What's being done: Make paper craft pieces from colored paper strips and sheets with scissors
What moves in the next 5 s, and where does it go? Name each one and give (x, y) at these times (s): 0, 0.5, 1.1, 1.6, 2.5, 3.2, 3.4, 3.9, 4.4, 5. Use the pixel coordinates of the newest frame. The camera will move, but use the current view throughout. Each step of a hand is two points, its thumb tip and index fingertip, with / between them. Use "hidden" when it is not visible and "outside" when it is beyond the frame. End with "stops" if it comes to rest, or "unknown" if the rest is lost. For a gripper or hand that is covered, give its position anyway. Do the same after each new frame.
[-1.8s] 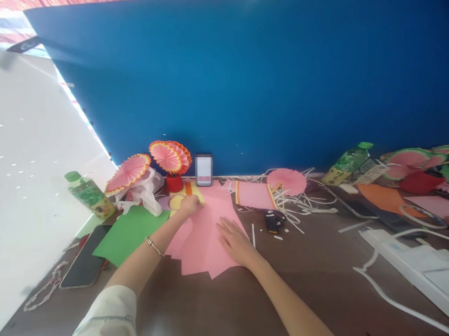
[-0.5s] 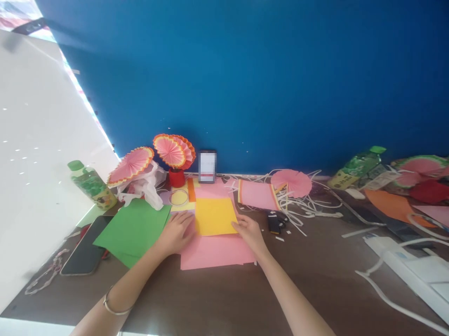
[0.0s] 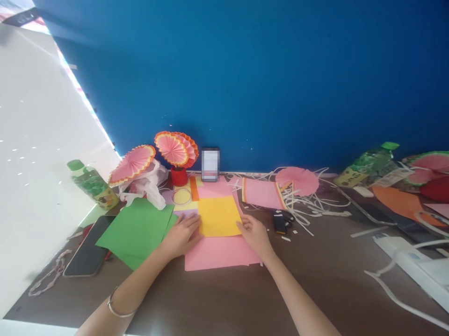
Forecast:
left hand: (200, 236)/(203, 221) (200, 236)/(204, 225) (200, 235)/(204, 225) (200, 237)/(204, 229) (195, 234)/(205, 230) (198, 236)/(204, 230) (198, 236)/(203, 230) (199, 237)/(203, 232) (211, 228)/(210, 230) (226, 228)/(227, 216)
right hand: (238, 222)/(238, 217) (239, 223)/(237, 221) (238, 224)/(238, 222) (238, 227)/(237, 224) (242, 229)/(239, 227) (242, 230)/(235, 227) (241, 230)/(235, 226) (241, 229)/(235, 225) (241, 229)/(235, 226) (272, 217)/(278, 211)

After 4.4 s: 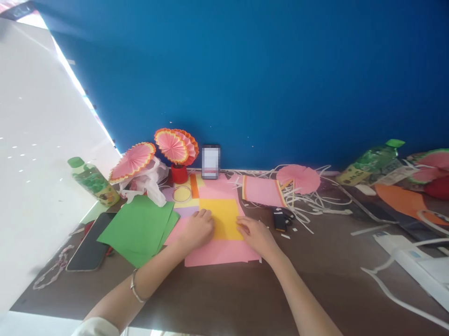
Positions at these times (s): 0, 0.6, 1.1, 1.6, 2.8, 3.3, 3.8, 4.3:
black glue gun: (281, 219) hidden hidden hidden (219, 192) stops
left hand: (212, 225)/(211, 227) (227, 225)/(227, 214) (227, 226)/(228, 214) (230, 227)/(227, 215) (232, 227)/(227, 208) unknown
right hand: (241, 226)/(235, 223) (272, 215)/(278, 209) (273, 217)/(275, 208) unknown

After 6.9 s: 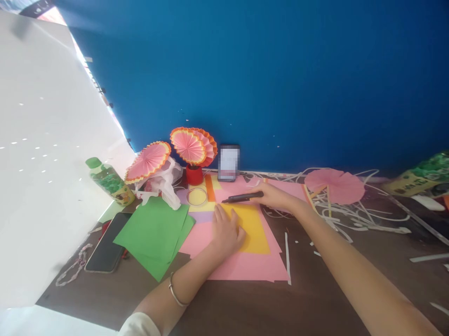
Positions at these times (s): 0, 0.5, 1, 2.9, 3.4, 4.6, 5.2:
yellow paper square: (246, 228) (246, 228) (246, 228) (246, 228) (246, 228) (246, 228) (237, 255)
black glue gun: (245, 197) (247, 197) hidden (275, 200) (281, 200) (325, 218) (326, 226)
pink paper sheet: (248, 260) (248, 260) (248, 260) (248, 260) (248, 260) (248, 260) (261, 245)
left hand: (239, 228)/(232, 210) (238, 228)/(232, 210) (238, 228)/(232, 210) (238, 229)/(233, 210) (238, 228)/(233, 210) (242, 230)/(234, 212) (233, 243)/(232, 224)

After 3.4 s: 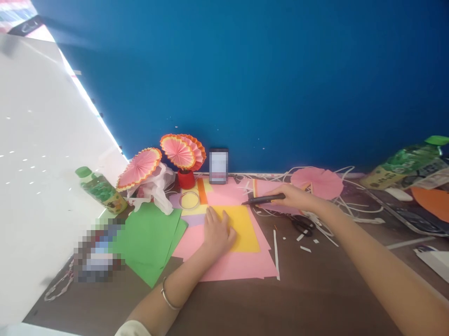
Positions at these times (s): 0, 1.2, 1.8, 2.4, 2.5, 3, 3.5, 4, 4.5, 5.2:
yellow paper square: (237, 229) (237, 229) (224, 250) (203, 246) (195, 234) stops
black glue gun: (265, 199) (306, 213) (307, 221) stops
pink paper sheet: (238, 259) (238, 259) (251, 243) (232, 239) (232, 239) (242, 252) (240, 253) stops
left hand: (229, 228)/(224, 211) (233, 230)/(225, 213) (223, 243)/(222, 225) (206, 223)/(203, 213) (215, 216)/(211, 206) (232, 219)/(230, 230) (232, 218)/(227, 229) (231, 221)/(234, 227) (231, 220)/(232, 228) (233, 223)/(235, 231)
right hand: (269, 201)/(260, 198) (314, 227)/(305, 208) (232, 202)/(228, 196) (233, 200)/(234, 200) (240, 201)/(240, 201) (251, 217)/(248, 215) (250, 218)/(249, 218) (248, 219)/(247, 218) (249, 219)/(248, 217) (242, 223)/(236, 222)

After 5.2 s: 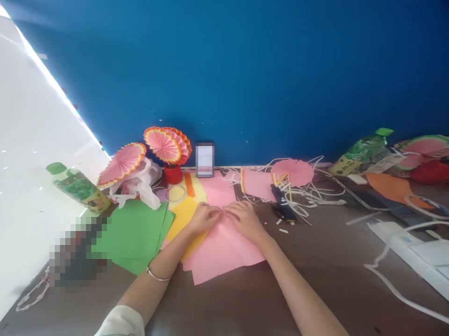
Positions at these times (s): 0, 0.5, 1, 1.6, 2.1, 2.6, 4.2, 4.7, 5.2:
narrow pink paper piece: hidden hidden hidden hidden (244, 217) (248, 209) hidden (329, 206) (280, 197)
left hand: (219, 213)/(222, 220) (218, 212)/(223, 218) (218, 208)/(221, 213) (217, 206)/(217, 215) (214, 203)/(213, 211) (212, 202)/(212, 210) (213, 206)/(217, 206) stops
right hand: (228, 211)/(223, 211) (227, 212)/(224, 216) (239, 210)/(239, 212) (242, 209)/(242, 210) (246, 213)/(244, 208) (253, 209)/(253, 204) unknown

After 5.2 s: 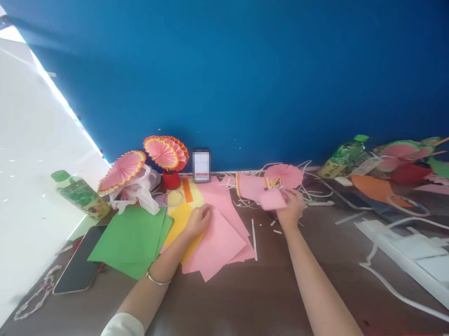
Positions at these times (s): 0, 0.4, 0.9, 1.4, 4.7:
pink paper sheet: (217, 243) (219, 240) (218, 241) (237, 213) (211, 242)
narrow pink paper piece: (272, 199) (235, 178) stops
orange paper strip: (187, 190) (187, 190) (187, 190) (186, 188) (214, 225)
left hand: (210, 210)/(215, 209) (210, 210)/(215, 209) (208, 207)/(212, 202) (190, 201)/(195, 200) (203, 226)/(206, 228)
right hand: (275, 191)/(274, 187) (245, 174)/(242, 175) (220, 214)/(220, 210) (249, 203)/(249, 206) (217, 233)/(214, 226)

